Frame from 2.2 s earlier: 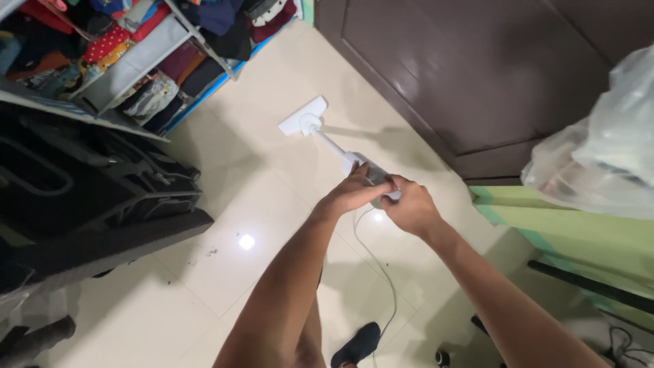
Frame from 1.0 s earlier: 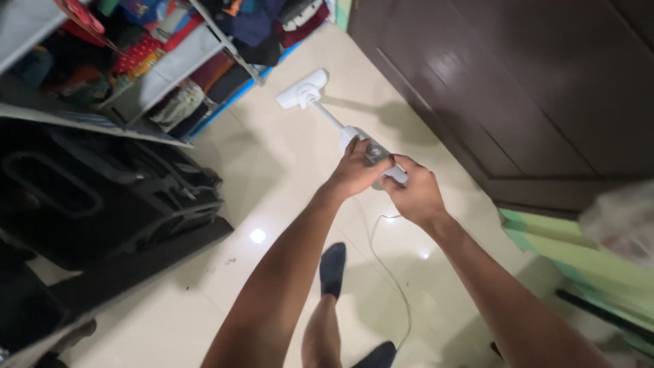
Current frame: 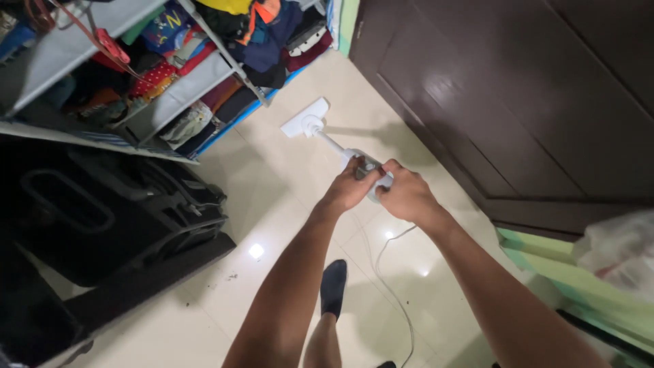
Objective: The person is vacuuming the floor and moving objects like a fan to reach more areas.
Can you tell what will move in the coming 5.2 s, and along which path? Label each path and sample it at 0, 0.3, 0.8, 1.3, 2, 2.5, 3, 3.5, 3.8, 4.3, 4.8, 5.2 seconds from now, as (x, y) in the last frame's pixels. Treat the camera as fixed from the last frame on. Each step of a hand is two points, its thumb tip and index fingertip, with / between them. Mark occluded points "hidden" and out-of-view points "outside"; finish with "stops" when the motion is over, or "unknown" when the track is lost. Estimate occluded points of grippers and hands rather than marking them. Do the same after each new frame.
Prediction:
white corded stick vacuum: (350, 156) (336, 136) (348, 164) (407, 252) outside hidden hidden hidden hidden hidden hidden hidden
left hand: (380, 172)/(358, 156) (363, 149)/(344, 138) (383, 194)/(358, 169) (432, 303)/(396, 254) outside unknown
right hand: (378, 190)/(385, 170) (361, 165)/(369, 148) (380, 208)/(386, 185) (445, 315)/(458, 284) outside unknown

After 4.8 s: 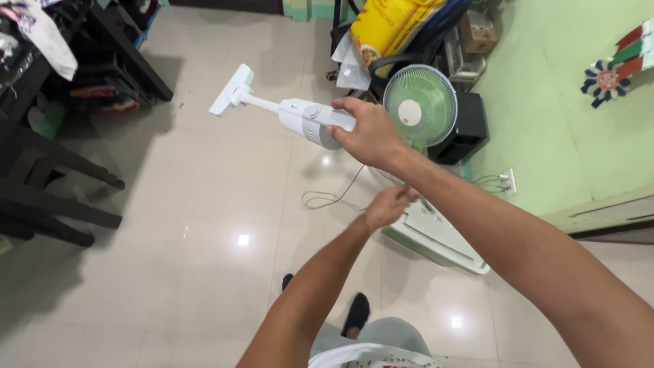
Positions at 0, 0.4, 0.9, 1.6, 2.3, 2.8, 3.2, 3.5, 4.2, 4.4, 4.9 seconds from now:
white corded stick vacuum: (292, 113) (306, 154) (327, 179) (364, 221) (341, 176) (295, 149) (267, 149) (247, 140) (188, 146) (163, 151) (116, 153)
left hand: (410, 192)/(411, 194) (399, 240)/(401, 235) (334, 187)/(328, 181) (382, 229)/(368, 226) (355, 175)/(349, 182) (311, 146)/(308, 157) (285, 147)/(278, 156) (262, 139)/(257, 149) (202, 145)/(199, 154) (176, 151)/(173, 159) (126, 154)/(126, 160)
right hand: (333, 131)/(336, 105) (334, 167)/(338, 147) (349, 194)/(352, 179) (383, 237)/(387, 229) (361, 180)/(358, 173) (312, 145)/(309, 141) (286, 144)/(281, 140) (263, 132)/(256, 131) (204, 141)/(200, 137) (182, 152)/(178, 146) (133, 159)/(132, 150)

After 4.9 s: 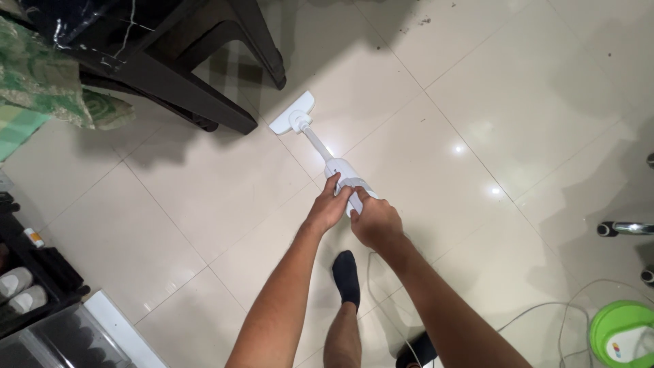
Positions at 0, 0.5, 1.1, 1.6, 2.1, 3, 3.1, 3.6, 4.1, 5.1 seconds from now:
white corded stick vacuum: (336, 170) (337, 163) (408, 210) (397, 159) (378, 64) (360, 17) (360, 15) (416, 78) (507, 238) (504, 142)
left hand: (348, 188)/(335, 173) (347, 179)/(334, 165) (417, 226)/(402, 208) (410, 172)/(393, 160) (389, 86)/(374, 78) (369, 37)/(355, 33) (367, 36)/(354, 31) (425, 107)/(411, 90) (517, 270)/(499, 240) (517, 163)/(496, 149)
right hand: (353, 214)/(359, 189) (351, 207)/(359, 184) (430, 265)/(438, 237) (419, 209)/(423, 179) (395, 110)/(401, 85) (376, 59)/(383, 35) (375, 61)/(384, 35) (436, 134)/(442, 106) (533, 313)/(537, 281) (536, 193)/(536, 167)

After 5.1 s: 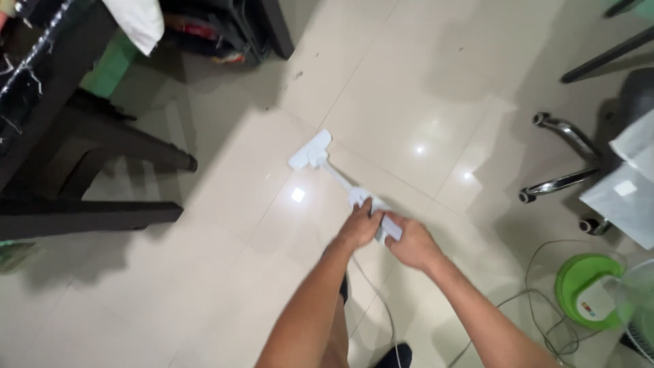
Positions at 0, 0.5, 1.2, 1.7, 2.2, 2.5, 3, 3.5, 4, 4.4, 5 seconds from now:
white corded stick vacuum: (358, 196) (319, 155) (334, 177) (387, 233) (406, 273) (397, 283) (415, 292) (424, 297) (416, 294) stops
green and white electric fan: (615, 298) (615, 298) (615, 298) (615, 298) (615, 298) (615, 298) (615, 298) (615, 298) (615, 298) (615, 298) (626, 324)
left hand: (379, 208)/(366, 196) (327, 155)/(320, 147) (346, 182)/(326, 178) (416, 261)/(383, 252) (438, 348)/(424, 348) outside/(409, 362) outside/(395, 352) outside/(413, 361) outside outside outside
right hand: (389, 242)/(385, 213) (332, 175)/(333, 153) (351, 209)/(357, 184) (427, 298)/(433, 268) outside/(433, 343) outside/(424, 357) outside outside outside outside outside

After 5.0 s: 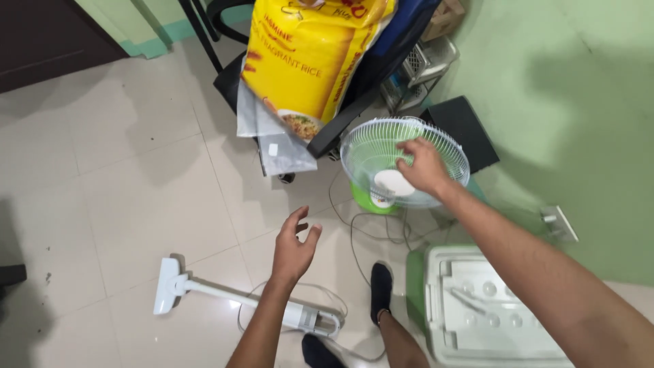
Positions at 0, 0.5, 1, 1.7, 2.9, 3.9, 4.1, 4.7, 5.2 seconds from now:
green and white electric fan: (401, 167) (395, 169) (394, 188) (394, 186) (373, 204) outside outside outside outside
left hand: (320, 228)/(307, 210) (391, 158)/(378, 132) (407, 200)/(407, 153) (400, 200)/(404, 155) (392, 228)/(392, 182) outside outside outside outside
right hand: (400, 167)/(400, 155) (410, 145)/(418, 129) (421, 167)/(415, 158) (428, 161)/(417, 149) (434, 196)/(422, 199) outside outside outside outside

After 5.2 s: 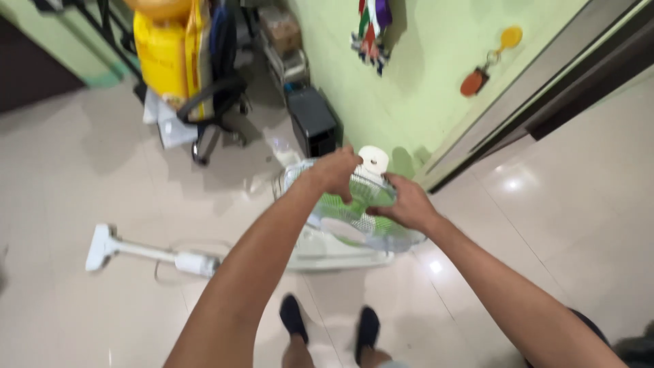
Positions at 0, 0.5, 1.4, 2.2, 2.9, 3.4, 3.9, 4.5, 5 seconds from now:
green and white electric fan: (356, 201) (388, 209) (350, 238) hidden hidden hidden hidden hidden hidden
left hand: (346, 201)/(359, 160) (357, 208)/(346, 167) (132, 312)/(105, 288) outside outside outside outside outside (13, 250)/(10, 249)
right hand: (367, 216)/(384, 175) (397, 191)/(413, 160) (235, 241)/(228, 201) outside outside outside outside outside/(5, 218) outside/(7, 218)

